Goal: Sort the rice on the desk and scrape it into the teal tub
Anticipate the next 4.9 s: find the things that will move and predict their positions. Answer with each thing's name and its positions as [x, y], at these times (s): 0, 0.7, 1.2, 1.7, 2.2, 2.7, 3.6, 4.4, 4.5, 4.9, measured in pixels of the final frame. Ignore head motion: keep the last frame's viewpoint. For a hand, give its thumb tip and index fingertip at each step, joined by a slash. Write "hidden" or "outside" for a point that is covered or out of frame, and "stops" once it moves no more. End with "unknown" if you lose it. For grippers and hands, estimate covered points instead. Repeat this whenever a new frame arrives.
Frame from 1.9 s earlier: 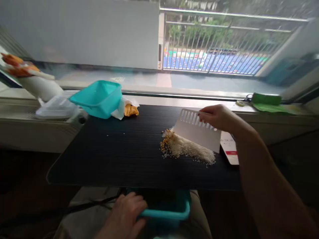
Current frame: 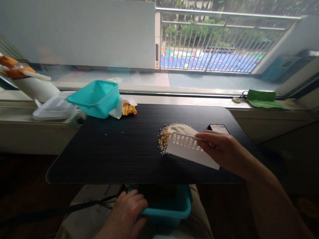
white slotted plastic scraper: [192, 149] [196, 156] [196, 150] [196, 151] [194, 155] [194, 151] [163, 163] [189, 148] [186, 147] [179, 152]
teal tub containing beans: [160, 203] [161, 203] [161, 203] [161, 203] [161, 203] [161, 204] [151, 203] [157, 204] stops
left hand: [138, 217]/[144, 217] [138, 215]/[144, 216] [138, 215]/[143, 217] [138, 216]/[143, 218] [137, 217]/[143, 218] [137, 216]/[143, 218] [129, 218]/[132, 221] [134, 216]/[139, 217] stops
right hand: [200, 141]/[193, 140] [207, 153]/[198, 150] [204, 143]/[196, 140] [204, 142]/[197, 140] [203, 147]/[196, 145] [201, 144]/[194, 142] [176, 159]/[167, 158] [198, 141]/[193, 141] [195, 140]/[189, 139] [189, 147]/[183, 145]

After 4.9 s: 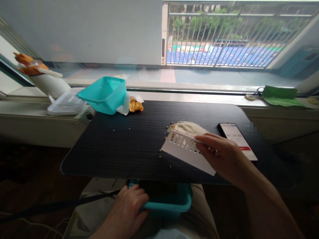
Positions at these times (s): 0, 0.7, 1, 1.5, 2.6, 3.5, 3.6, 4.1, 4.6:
white slotted plastic scraper: [187, 151] [174, 170] [170, 167] [199, 145] [199, 148] [173, 172] [179, 169] [192, 155] [188, 136]
teal tub containing beans: [161, 200] [152, 198] [152, 198] [164, 201] [163, 201] [154, 204] [157, 207] [165, 212] [166, 207]
pile of rice mixed with beans: [186, 130] [189, 138] [189, 138] [181, 134] [183, 133] [191, 141] [191, 141] [191, 141] [180, 143]
left hand: [140, 209]/[144, 211] [133, 209]/[136, 212] [132, 211]/[135, 214] [142, 210]/[148, 211] [140, 214]/[145, 216] [141, 229]/[141, 232] [142, 233]/[141, 237] [149, 238]/outside [159, 229]/[151, 233]
right hand: [199, 145]/[191, 144] [189, 165]/[179, 165] [181, 161]/[172, 163] [209, 137]/[203, 137] [208, 142]/[201, 141] [186, 166]/[176, 165] [190, 162]/[182, 160] [201, 148]/[194, 146] [195, 127]/[189, 127]

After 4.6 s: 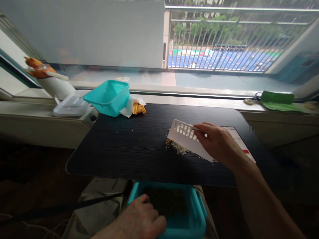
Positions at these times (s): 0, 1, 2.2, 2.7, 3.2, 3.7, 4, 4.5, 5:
white slotted plastic scraper: [189, 139] [148, 149] [137, 169] [143, 165] [176, 164] [204, 155] [200, 148] [193, 142] [191, 143]
teal tub containing beans: [167, 208] [157, 208] [139, 205] [139, 205] [163, 208] [165, 207] [165, 207] [164, 206] [163, 205]
pile of rice mixed with beans: [181, 145] [196, 139] [196, 139] [196, 139] [196, 139] [184, 134] [182, 135] [184, 136] [190, 131]
left hand: [161, 230]/[153, 233] [142, 235]/[147, 236] [120, 223]/[126, 227] [120, 227]/[125, 230] [146, 227]/[151, 229] [148, 223]/[153, 226] stops
right hand: [196, 131]/[190, 131] [156, 145]/[154, 149] [146, 160]/[142, 167] [153, 156]/[149, 163] [187, 152]/[182, 152] [217, 145]/[212, 141] [212, 141]/[206, 137] [203, 138]/[197, 135] [199, 138]/[193, 135]

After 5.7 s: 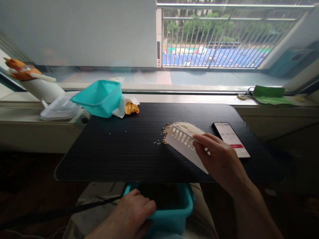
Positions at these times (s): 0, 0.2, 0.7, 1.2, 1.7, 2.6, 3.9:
white slotted plastic scraper: [186, 146] [190, 147] [188, 146] [189, 147] [178, 150] [180, 141] [181, 136]
pile of rice mixed with beans: [185, 129] [185, 130] [186, 130] [185, 130] [183, 133] [181, 132] [182, 142]
right hand: [196, 143]/[190, 139] [201, 144]/[194, 140] [197, 141]/[191, 139] [197, 142]/[191, 139] [190, 149]/[183, 146] [190, 140]/[183, 138] [191, 133]/[185, 131]

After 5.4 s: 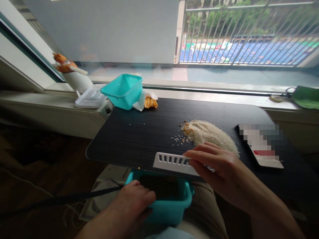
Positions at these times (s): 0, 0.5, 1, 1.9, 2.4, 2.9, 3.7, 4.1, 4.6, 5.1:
white slotted plastic scraper: [177, 164] [143, 166] [215, 130] [204, 134] [202, 143] [166, 132] [163, 172] [174, 151] [149, 167] [175, 133]
teal tub containing beans: [158, 195] [138, 191] [176, 201] [174, 199] [176, 199] [172, 196] [157, 191] [152, 189] [150, 191] [162, 192]
pile of rice mixed with beans: [208, 135] [208, 135] [209, 140] [204, 137] [204, 132] [212, 144] stops
left hand: [145, 209]/[148, 213] [125, 208]/[131, 210] [160, 212]/[165, 216] [160, 210]/[164, 212] [162, 210]/[166, 212] [160, 205]/[161, 206] [146, 198]/[147, 196] [144, 191]/[143, 192] [142, 194]/[143, 192] [156, 192]/[156, 191]
right hand: [190, 162]/[181, 163] [157, 165]/[151, 169] [229, 125]/[222, 123] [217, 133]/[208, 134] [218, 145]/[209, 143] [181, 129]/[174, 128] [181, 168]/[170, 164] [186, 148]/[178, 144] [164, 164]/[156, 159] [189, 129]/[184, 126]

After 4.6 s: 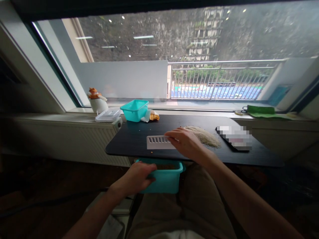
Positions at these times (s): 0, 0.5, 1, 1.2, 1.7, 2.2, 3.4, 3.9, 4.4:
white slotted plastic scraper: [160, 142] [175, 125] [170, 124] [169, 128] [170, 135] [172, 141] [193, 143] [211, 140] [195, 136]
teal tub containing beans: [159, 175] [169, 176] [179, 175] [181, 175] [183, 175] [185, 175] [182, 177] [184, 179] [180, 178]
pile of rice mixed with beans: [201, 137] [201, 137] [201, 137] [188, 138] [186, 139] [197, 133] [193, 130] [189, 137] [187, 143]
left hand: [153, 179]/[153, 177] [164, 177]/[164, 175] [173, 175]/[174, 172] [176, 175]/[176, 172] [179, 175]/[178, 171] [180, 176]/[180, 171] [174, 179]/[174, 177] [176, 183]/[176, 182] [172, 182]/[172, 182]
right hand: [170, 137]/[164, 138] [183, 120]/[180, 121] [172, 121]/[172, 117] [174, 125]/[173, 121] [180, 131]/[176, 132] [182, 138]/[178, 139] [207, 138]/[200, 134] [224, 137]/[215, 132] [207, 131]/[199, 127]

